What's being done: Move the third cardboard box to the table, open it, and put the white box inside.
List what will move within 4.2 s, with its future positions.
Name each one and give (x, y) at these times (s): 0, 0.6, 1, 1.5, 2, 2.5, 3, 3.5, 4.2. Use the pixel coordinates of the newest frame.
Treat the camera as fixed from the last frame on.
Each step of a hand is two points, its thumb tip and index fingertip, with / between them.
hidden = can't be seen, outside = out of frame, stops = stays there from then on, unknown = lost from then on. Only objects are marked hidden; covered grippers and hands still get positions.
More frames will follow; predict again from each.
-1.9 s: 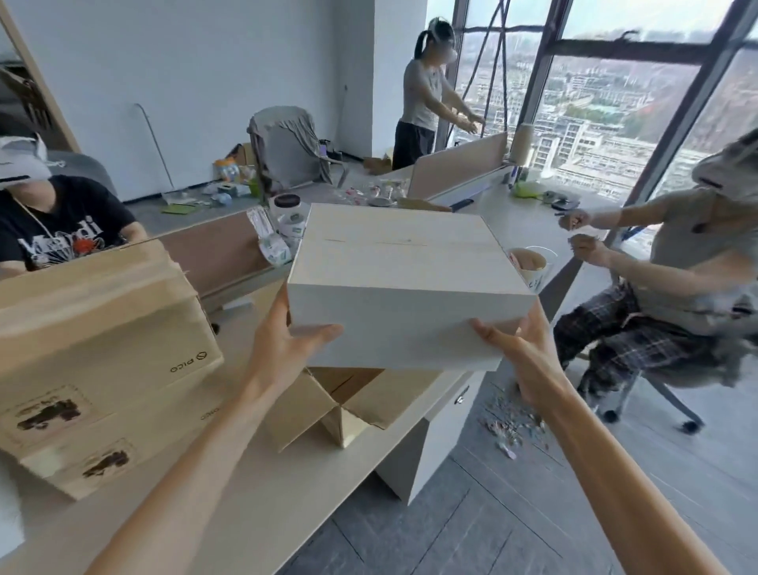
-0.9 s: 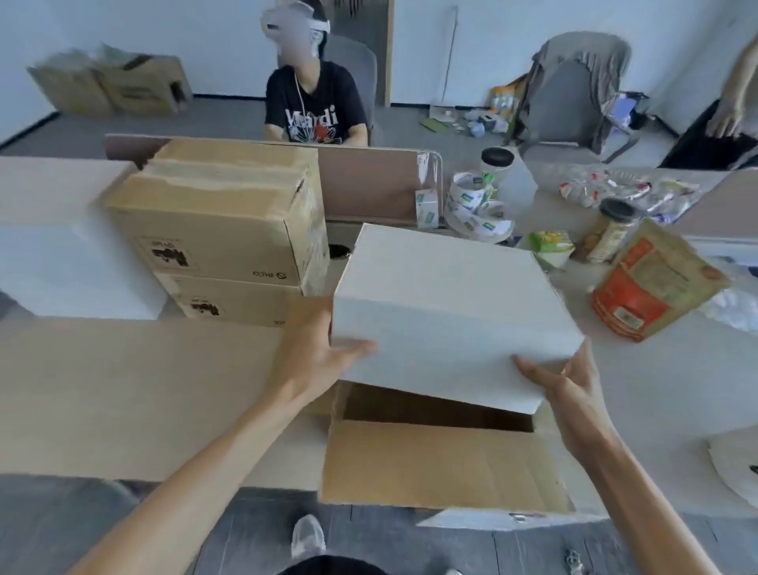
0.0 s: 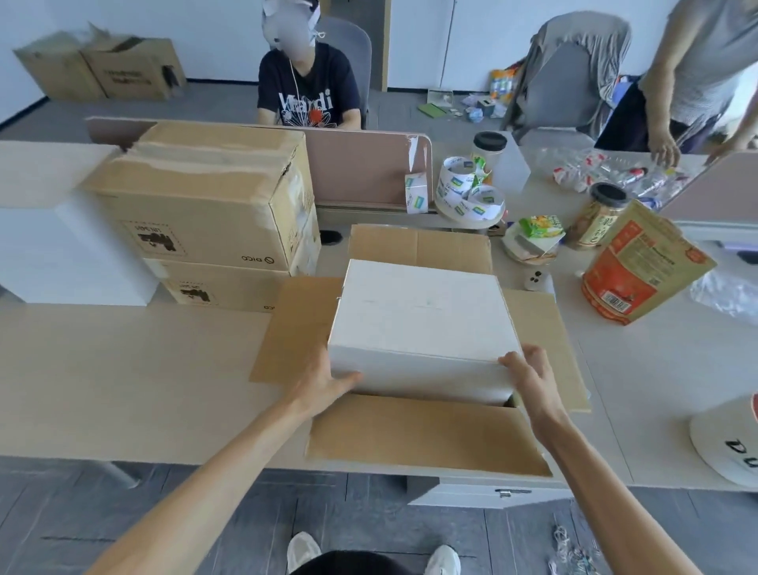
white box: (420, 326) (424, 349) (424, 349) (424, 349) (424, 349) (424, 349) (424, 349) hidden hidden
brown cardboard box: (420, 409) (420, 409) (421, 381) (425, 375) (417, 354) (418, 345) (418, 343) (417, 363) (412, 354)
left hand: (369, 376)/(345, 341) (296, 347)/(276, 327) (279, 318)/(270, 298) (384, 360)/(393, 347) (397, 435)/(392, 417) (369, 320)/(378, 290) (350, 253)/(346, 259) (378, 305)/(374, 306) (387, 313)/(374, 288)
right hand: (501, 354)/(507, 351) (538, 355)/(561, 341) (542, 346)/(572, 330) (487, 367)/(489, 330) (456, 442)/(432, 383) (484, 333)/(469, 304) (480, 273)/(489, 270) (449, 309)/(459, 295) (427, 316)/(438, 280)

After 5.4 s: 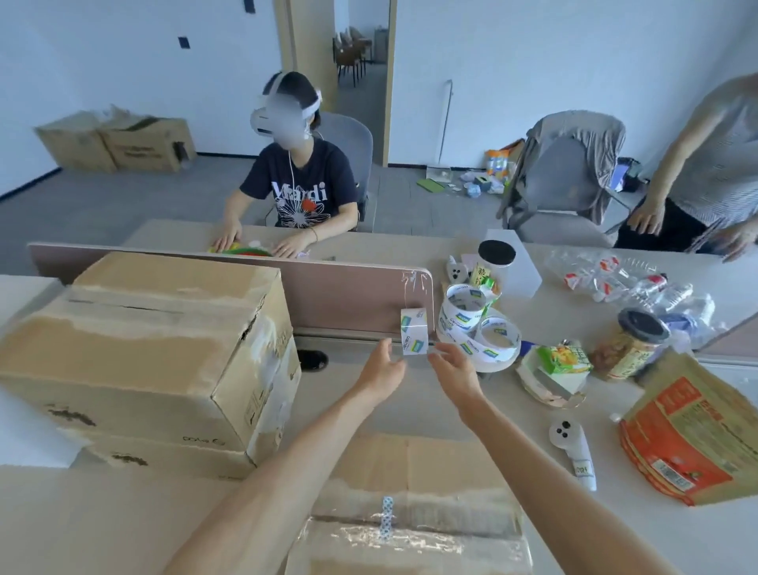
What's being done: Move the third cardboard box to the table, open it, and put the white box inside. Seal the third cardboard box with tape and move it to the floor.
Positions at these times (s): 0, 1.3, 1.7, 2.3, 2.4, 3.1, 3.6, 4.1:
roll of clear packing tape: (413, 332) (428, 328) (447, 320) (399, 424) (391, 442) (371, 523) (370, 514) (370, 512)
left hand: (403, 359)/(392, 339) (418, 264)/(424, 263) (443, 255)/(437, 250) (332, 350)/(333, 351) (310, 376)/(309, 379) (268, 502)/(271, 506) (266, 509)/(269, 514) (266, 517)/(272, 518)
right hand: (432, 353)/(432, 346) (439, 293)/(433, 301) (462, 284)/(456, 288) (377, 389)/(376, 391) (366, 409)/(367, 413) (337, 496)/(354, 501) (321, 495)/(338, 498) (316, 497)/(334, 497)

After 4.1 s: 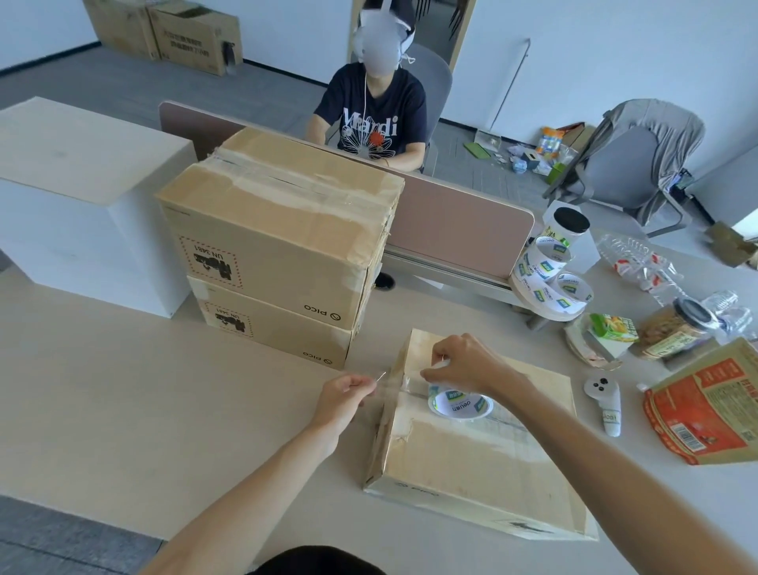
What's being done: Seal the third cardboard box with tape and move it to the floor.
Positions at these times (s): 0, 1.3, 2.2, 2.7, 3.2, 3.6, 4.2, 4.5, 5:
roll of clear packing tape: (459, 398) (457, 402) (461, 404) (464, 400) (460, 394) (466, 397) (545, 424) (545, 417) (638, 452)
left hand: (373, 384)/(376, 386) (390, 400)/(384, 401) (414, 406)/(404, 381) (434, 407)/(432, 363) (428, 410)/(421, 370) (448, 417)/(440, 361) (461, 427)/(431, 359) (474, 421)/(441, 356) (470, 419)/(440, 358)
right hand: (426, 374)/(441, 377) (428, 377)/(445, 377) (428, 368)/(433, 364) (452, 364)/(456, 362) (468, 363)/(466, 374) (461, 366)/(465, 381) (513, 391)/(537, 414) (531, 384)/(564, 403) (609, 419)/(654, 440)

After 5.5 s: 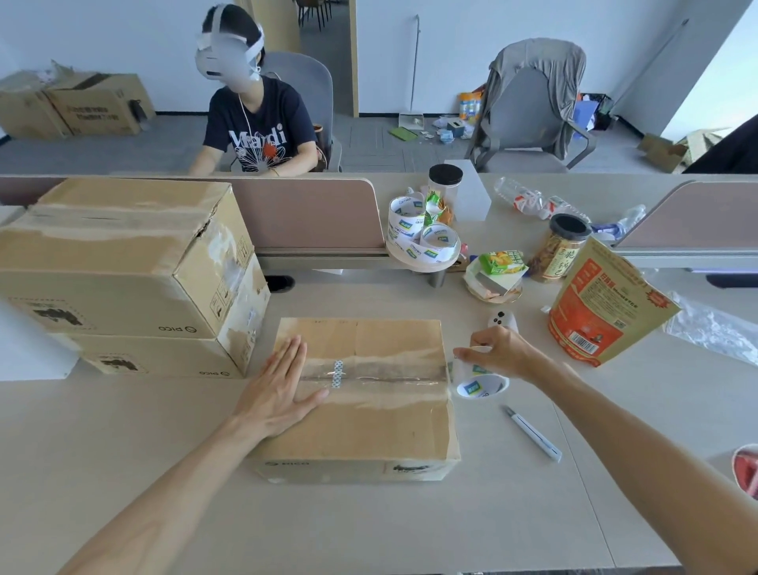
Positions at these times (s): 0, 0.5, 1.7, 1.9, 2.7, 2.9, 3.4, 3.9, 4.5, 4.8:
roll of clear packing tape: (480, 378) (475, 391) (497, 397) (490, 403) (493, 416) (479, 423) (483, 428) stops
utility knife: (533, 434) (533, 434) (533, 434) (533, 434) (533, 434) (533, 434) (533, 434) (501, 399) (475, 432) (468, 433)
left hand: (325, 389)/(300, 338) (320, 379)/(302, 339) (458, 376)/(438, 336) (456, 378)/(422, 330) (449, 386)/(418, 339) (439, 392)/(417, 342) (433, 410)/(421, 341) (439, 394)/(425, 352) (443, 370)/(422, 344) (426, 368)/(409, 357)
right hand: (457, 351)/(491, 360) (456, 362)/(480, 379) (476, 385)/(479, 399) (466, 389)/(464, 400) (473, 394)/(463, 410) (459, 404)/(451, 416) (527, 418)/(531, 411) (498, 403)/(497, 404) (472, 416)/(467, 419) (463, 413)/(459, 421)

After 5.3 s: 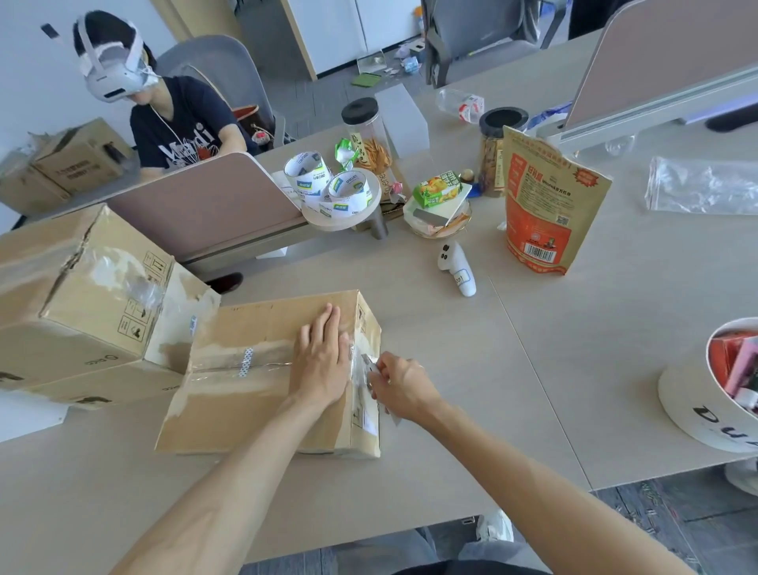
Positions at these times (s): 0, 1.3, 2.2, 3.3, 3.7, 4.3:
utility knife: (378, 379) (477, 366) (477, 366) (477, 366) (477, 366) (457, 362)
left hand: (341, 336)/(332, 315) (341, 336)/(333, 319) (355, 336)/(334, 307) (363, 374)/(333, 311) (370, 371)/(331, 309) (363, 369)/(332, 309)
right hand: (376, 371)/(380, 381) (393, 361)/(395, 357) (373, 368)/(375, 367) (375, 374)/(375, 369) (373, 375)/(370, 372) (463, 361)/(462, 346)

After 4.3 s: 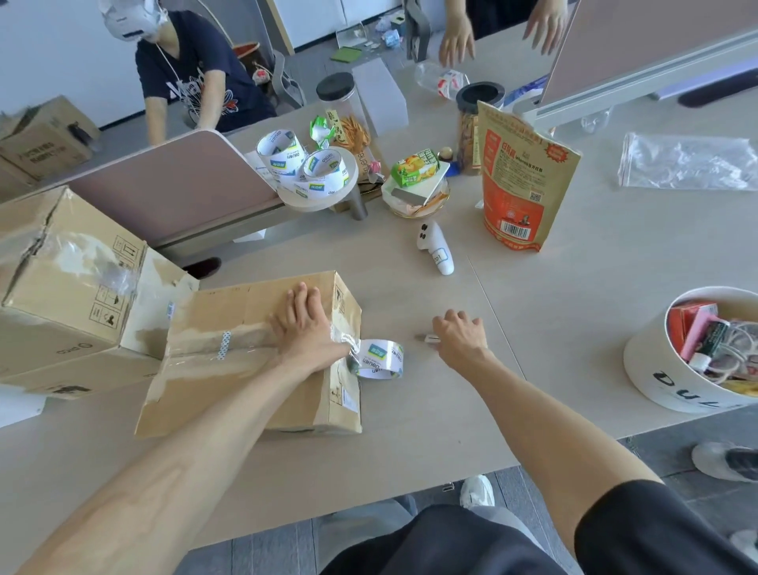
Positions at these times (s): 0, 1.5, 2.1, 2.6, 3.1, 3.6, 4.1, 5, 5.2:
roll of clear packing tape: (379, 358) (379, 358) (379, 358) (373, 358) (378, 359) (402, 334) (254, 284) (195, 196) (217, 199)
utility knife: (435, 339) (364, 387) (426, 334) (424, 324) (424, 324) (424, 324) (424, 324) hidden hidden
left hand: (343, 348)/(310, 291) (321, 314)/(312, 289) (320, 314)/(310, 290) (321, 316)/(311, 289) (341, 332)/(311, 286) (349, 327)/(312, 291) (234, 260)/(238, 263) (152, 123)/(151, 131) (181, 126)/(183, 132)
right hand: (441, 337)/(440, 324) (365, 382)/(368, 388) (431, 333)/(433, 322) (354, 352)/(353, 339) (356, 355)/(353, 351) (389, 314)/(388, 314) (237, 252)/(234, 254) (187, 165)/(207, 149) (211, 170)/(229, 157)

